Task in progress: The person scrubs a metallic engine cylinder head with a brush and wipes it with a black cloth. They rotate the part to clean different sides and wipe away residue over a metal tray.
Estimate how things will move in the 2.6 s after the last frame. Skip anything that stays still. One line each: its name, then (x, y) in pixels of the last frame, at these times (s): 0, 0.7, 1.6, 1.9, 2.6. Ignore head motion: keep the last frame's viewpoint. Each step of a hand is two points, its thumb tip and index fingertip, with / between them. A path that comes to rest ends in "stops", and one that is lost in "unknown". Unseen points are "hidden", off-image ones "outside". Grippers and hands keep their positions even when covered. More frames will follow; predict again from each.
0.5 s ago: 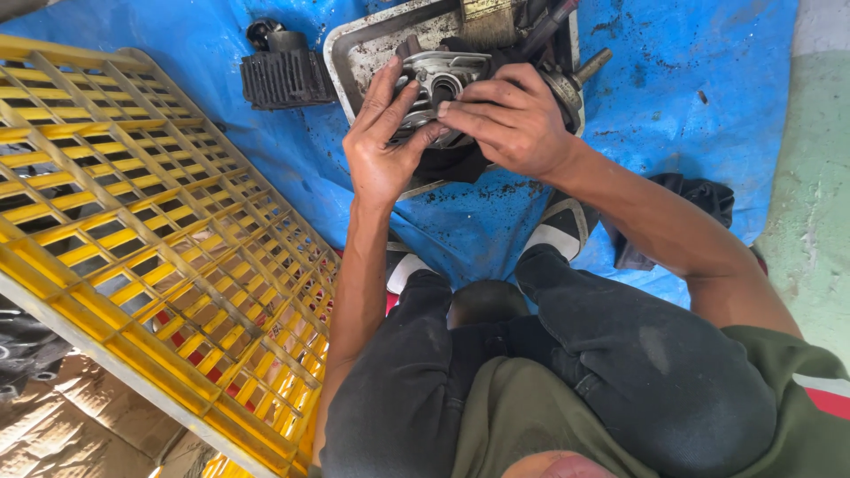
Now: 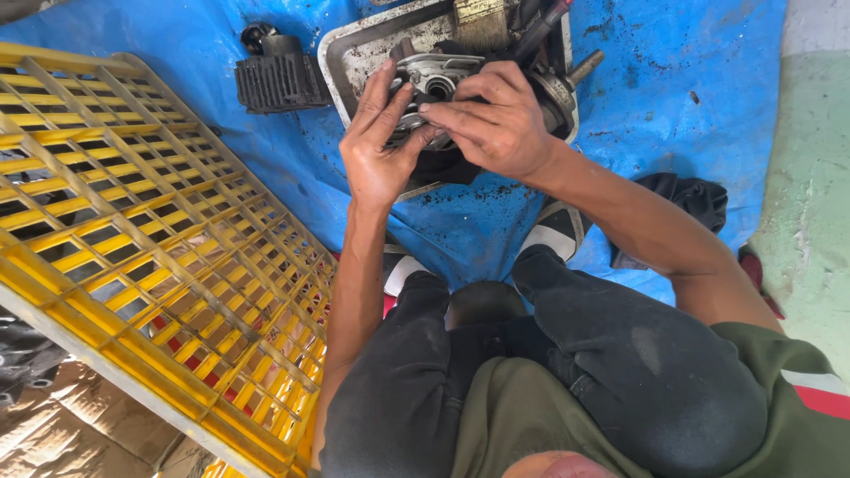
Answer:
left hand: (436, 128)/(413, 86) (438, 129)/(415, 86) (431, 130)/(413, 87) (432, 130)/(413, 87) (423, 132)/(391, 102)
right hand: (452, 125)/(430, 107) (447, 126)/(431, 110) (454, 132)/(436, 122) stops

